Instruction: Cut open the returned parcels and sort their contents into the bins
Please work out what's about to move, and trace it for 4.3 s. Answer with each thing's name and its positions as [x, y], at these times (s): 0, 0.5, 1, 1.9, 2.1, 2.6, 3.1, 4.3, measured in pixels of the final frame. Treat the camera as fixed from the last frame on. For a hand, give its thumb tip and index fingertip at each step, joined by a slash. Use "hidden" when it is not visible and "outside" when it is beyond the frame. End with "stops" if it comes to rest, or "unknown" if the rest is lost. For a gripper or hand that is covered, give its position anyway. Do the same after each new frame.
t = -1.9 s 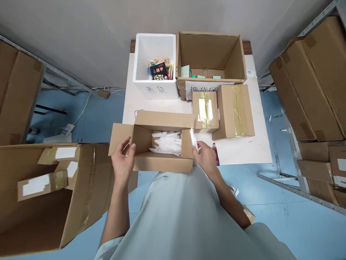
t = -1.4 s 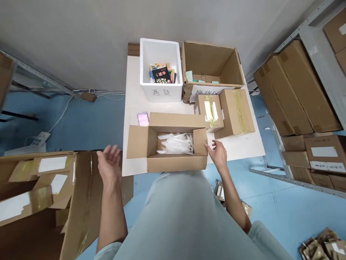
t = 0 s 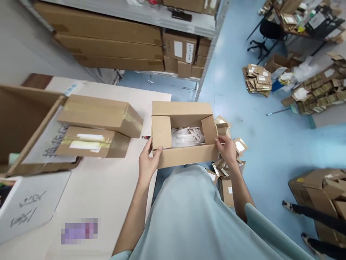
open cardboard box with white packing: [184, 134] [234, 121] [245, 133] hidden hidden hidden hidden hidden
small taped cardboard parcel: [92, 142] [92, 142] [92, 142] [92, 142] [92, 142] [92, 142] [90, 146] [109, 179]
left hand: [161, 147]/[155, 135] [213, 121]/[212, 112] [214, 125]/[215, 123] [129, 172]/[131, 170] [117, 184]/[119, 181] [107, 168]/[108, 166] [108, 160]/[109, 160] [128, 194]/[128, 191]
right hand: [216, 139]/[214, 140] [254, 138]/[251, 140] [246, 137]/[244, 138] [148, 139]/[147, 140] [136, 145]/[135, 146] [123, 147]/[120, 141] [116, 148]/[113, 134] [108, 156]/[105, 153]

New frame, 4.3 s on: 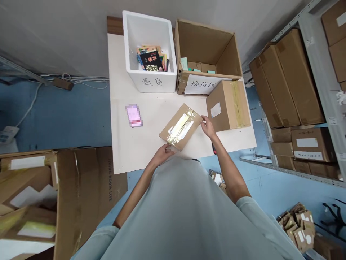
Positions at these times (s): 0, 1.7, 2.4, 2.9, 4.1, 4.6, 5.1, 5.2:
small taped cardboard parcel: [181, 128] [185, 133] [186, 133] [184, 138] [184, 137] [182, 139] [197, 137] [198, 136]
left hand: [177, 152]/[173, 145] [166, 140]/[169, 142] [169, 144]/[166, 140] [167, 144]/[163, 138] [165, 138]/[162, 139] [164, 147]/[162, 146] [197, 152]/[193, 145] [200, 153]/[198, 145]
right hand: [200, 121]/[199, 116] [206, 135]/[201, 137] [207, 139]/[205, 135] [203, 139]/[202, 134] [202, 136]/[198, 137] [199, 144]/[200, 139] unknown

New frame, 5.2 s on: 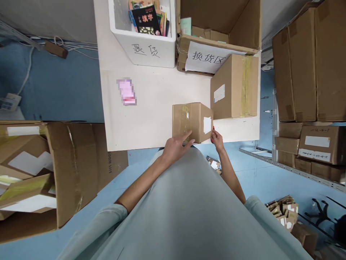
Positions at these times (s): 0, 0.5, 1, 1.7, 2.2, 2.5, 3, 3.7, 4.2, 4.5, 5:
small taped cardboard parcel: [192, 122] [180, 123] [161, 122] [176, 120] [176, 125] [174, 129] stops
large taped cardboard parcel: [236, 87] [236, 87] [236, 87] [236, 87] [236, 87] [236, 87] [237, 91] [216, 87] [215, 83] stops
red and black utility knife: [214, 131] [214, 131] [214, 131] [214, 131] [214, 131] [214, 131] [214, 131] [214, 131] [214, 131] [211, 131] [208, 137]
left hand: [193, 141]/[192, 132] [162, 129]/[159, 129] [138, 128]/[137, 130] [157, 129]/[158, 131] [154, 126]/[150, 123] [154, 131]/[148, 127] [225, 122]/[222, 109] [213, 120]/[202, 107] [195, 124]/[191, 114] [153, 126]/[149, 118] [151, 134]/[153, 130]

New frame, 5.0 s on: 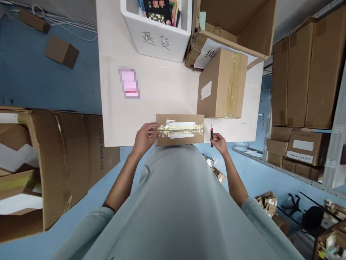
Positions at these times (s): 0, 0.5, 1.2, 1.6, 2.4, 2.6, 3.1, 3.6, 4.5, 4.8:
small taped cardboard parcel: [180, 129] [178, 130] [177, 132] [178, 132] [180, 130] [179, 130] [176, 129] [170, 132] [170, 128] [174, 127]
red and black utility knife: [212, 136] [177, 131] [169, 133] [168, 134] [211, 129] [211, 129] [205, 128] [206, 131] [197, 132] [189, 133]
left hand: [159, 132]/[160, 127] [159, 133]/[162, 128] [160, 135]/[163, 128] [160, 135]/[163, 127] [159, 133]/[160, 126] [158, 133]/[158, 127] [162, 123]/[157, 126] [154, 124]/[150, 126] [145, 121]/[147, 122] [159, 123]/[156, 120]
right hand: [210, 138]/[212, 135] [179, 133]/[176, 125] [180, 135]/[163, 127] [179, 135]/[162, 128] [221, 133]/[209, 127] [220, 132]/[208, 127] [209, 130]/[201, 128] [206, 132]/[201, 131] [196, 133]/[194, 130] [192, 135]/[191, 129]

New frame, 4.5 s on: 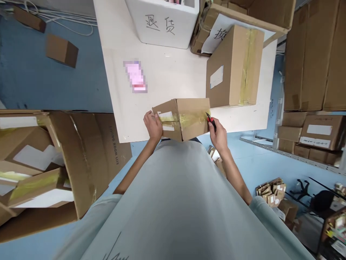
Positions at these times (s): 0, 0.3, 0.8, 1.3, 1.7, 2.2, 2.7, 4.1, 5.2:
small taped cardboard parcel: [182, 119] [187, 117] [187, 118] [187, 119] [187, 120] [187, 119] [185, 115] [178, 114] [161, 116]
red and black utility knife: [211, 121] [204, 122] [178, 130] [172, 125] [169, 136] [208, 124] [210, 124] [206, 116] [196, 118]
left hand: [156, 114]/[157, 115] [170, 115]/[166, 113] [173, 110]/[173, 102] [172, 110]/[173, 103] [171, 110]/[172, 105] [171, 113]/[169, 105] [179, 102]/[165, 87] [199, 115]/[202, 111] [150, 118]/[142, 102]
right hand: [210, 123]/[207, 119] [206, 125]/[204, 119] [176, 134]/[177, 121] [170, 129]/[173, 116] [170, 148]/[169, 134] [205, 127]/[207, 123] [208, 127]/[206, 125] [209, 125]/[208, 120] [191, 110]/[193, 116]

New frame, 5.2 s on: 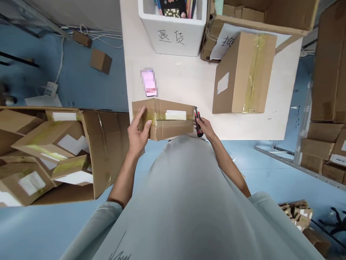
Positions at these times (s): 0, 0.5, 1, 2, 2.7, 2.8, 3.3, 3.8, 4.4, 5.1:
small taped cardboard parcel: [164, 119] [179, 122] [187, 123] [188, 124] [189, 123] [189, 122] [189, 122] [190, 123] [191, 123] [179, 125]
red and black utility knife: [198, 123] [207, 127] [197, 121] [179, 125] [218, 125] [213, 125] [202, 123] [219, 123] [222, 125] [212, 131]
left hand: [151, 121]/[146, 106] [164, 128]/[153, 113] [171, 128]/[172, 120] [171, 127]/[172, 121] [171, 125]/[170, 120] [172, 125]/[169, 120] [172, 125]/[169, 120] [173, 123]/[171, 121] [173, 120]/[171, 121] [158, 118]/[156, 120]
right hand: [194, 115]/[196, 121] [205, 122]/[207, 128] [198, 124]/[196, 120] [188, 126]/[183, 124] [230, 129]/[220, 125] [226, 128]/[215, 124] [213, 125]/[205, 124] [231, 126]/[223, 125] [236, 129]/[224, 125] [211, 131]/[206, 126]

